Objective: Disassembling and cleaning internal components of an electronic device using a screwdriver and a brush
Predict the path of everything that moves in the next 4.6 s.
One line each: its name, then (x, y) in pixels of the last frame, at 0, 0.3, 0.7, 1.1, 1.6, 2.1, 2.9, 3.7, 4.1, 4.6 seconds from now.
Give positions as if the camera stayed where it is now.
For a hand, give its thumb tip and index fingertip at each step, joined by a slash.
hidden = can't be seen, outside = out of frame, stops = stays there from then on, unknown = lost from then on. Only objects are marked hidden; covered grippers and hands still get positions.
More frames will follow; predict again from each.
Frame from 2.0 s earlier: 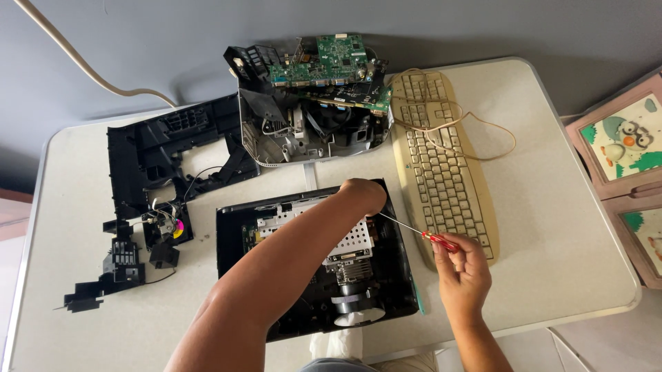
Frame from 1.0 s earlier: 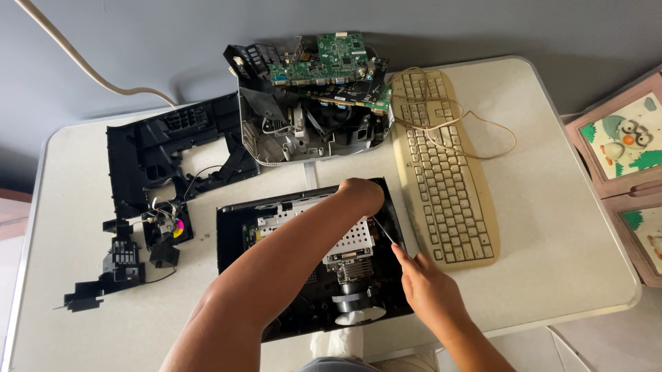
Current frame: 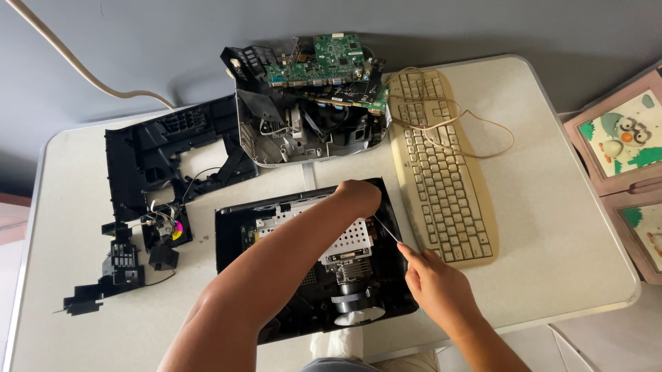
left hand: (363, 213)/(361, 212) (363, 211)/(361, 212) (367, 214)/(362, 211) (365, 212)/(363, 210) (370, 179)/(370, 177) (370, 212)/(365, 209) (373, 209)/(369, 210) (372, 208)/(369, 208) (373, 209)/(370, 207) (367, 198)/(364, 200)

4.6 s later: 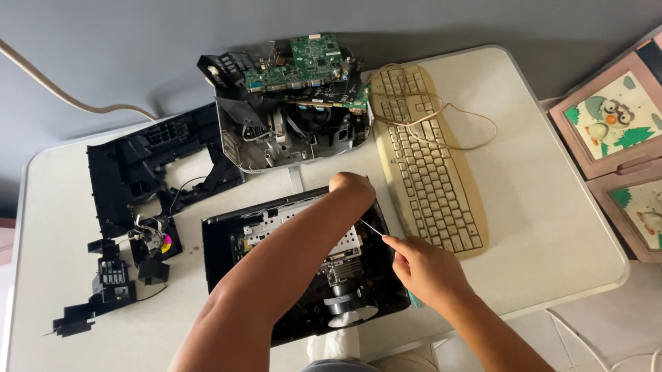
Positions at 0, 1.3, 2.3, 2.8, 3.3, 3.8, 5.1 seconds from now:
left hand: (358, 197)/(355, 199) (347, 202)/(353, 195) (347, 198)/(352, 197) (357, 197)/(353, 201) (358, 196)/(354, 201) (357, 198)/(353, 202) (220, 266)/(214, 243)

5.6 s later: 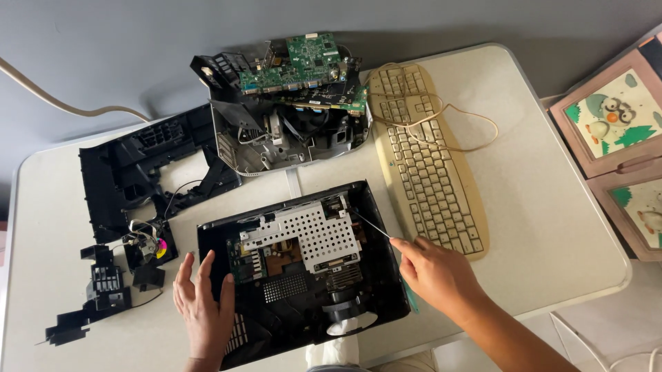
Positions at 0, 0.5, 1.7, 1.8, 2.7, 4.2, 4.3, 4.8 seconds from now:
red-handled screwdriver: (388, 236) (388, 235) (392, 223) (391, 224) (394, 220) (249, 304) stops
left hand: (230, 281)/(211, 256) (234, 281)/(221, 258) (237, 281)/(227, 260) (237, 282)/(228, 261) (238, 282)/(229, 261) (243, 289)/(257, 293) (236, 289)/(249, 291) (239, 288)/(253, 289)
right hand: (410, 256)/(398, 238) (413, 256)/(399, 237) (397, 228)/(403, 207) (394, 230)/(402, 208) (400, 232)/(407, 212) (374, 217)/(373, 212) (372, 205)/(370, 204) (367, 207)/(363, 208)

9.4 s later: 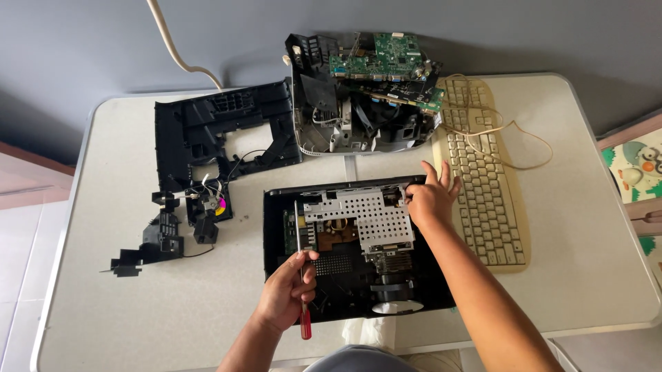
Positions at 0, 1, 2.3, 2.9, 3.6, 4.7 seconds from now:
red-handled screwdriver: (301, 271) (276, 251) (308, 258) (255, 259) (475, 256) (457, 207)
left hand: (298, 254)/(315, 256) (285, 249)/(295, 242) (324, 261)/(330, 254) (269, 253)/(273, 254) (237, 226)/(233, 223) (293, 215)/(286, 201)
right hand: (411, 201)/(409, 202) (411, 202)/(408, 201) (344, 264)/(349, 264) (283, 307)/(280, 283) (504, 288)/(501, 268) (519, 214)/(490, 209)

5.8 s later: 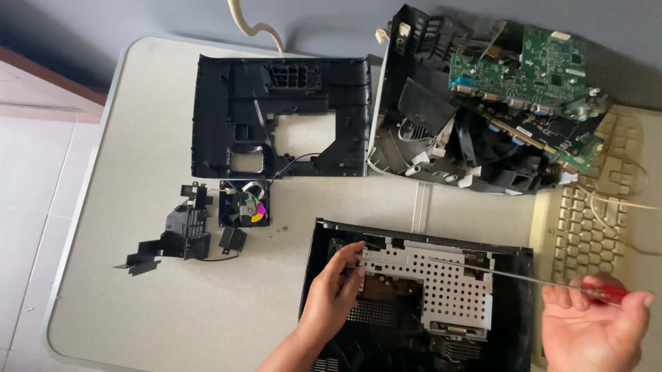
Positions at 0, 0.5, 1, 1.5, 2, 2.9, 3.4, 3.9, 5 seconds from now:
red-handled screwdriver: (543, 283) (543, 362) (508, 278) (515, 286) (504, 279) outside outside outside outside
perforated metal shield plate: (440, 279) (432, 272) (431, 254) (430, 257) (427, 256) (451, 312) (336, 284) (370, 284) (406, 224)
black projector chassis with lens: (414, 313) (414, 313) (414, 313) (414, 313) (414, 313) (414, 313) (404, 305) (400, 312) (432, 290)
left hand: (362, 275)/(362, 247) (354, 269)/(354, 261) (355, 259)/(352, 254) (358, 263)/(351, 250) (357, 265)/(354, 247) (345, 346)/(346, 322) (250, 329)/(250, 308) (278, 315)/(281, 293) (300, 275)/(299, 250)
right hand: (650, 300)/(592, 286) (617, 317)/(594, 317) (489, 279)/(502, 268) (483, 286)/(493, 269) (477, 283)/(482, 273) outside/(552, 371) outside outside outside

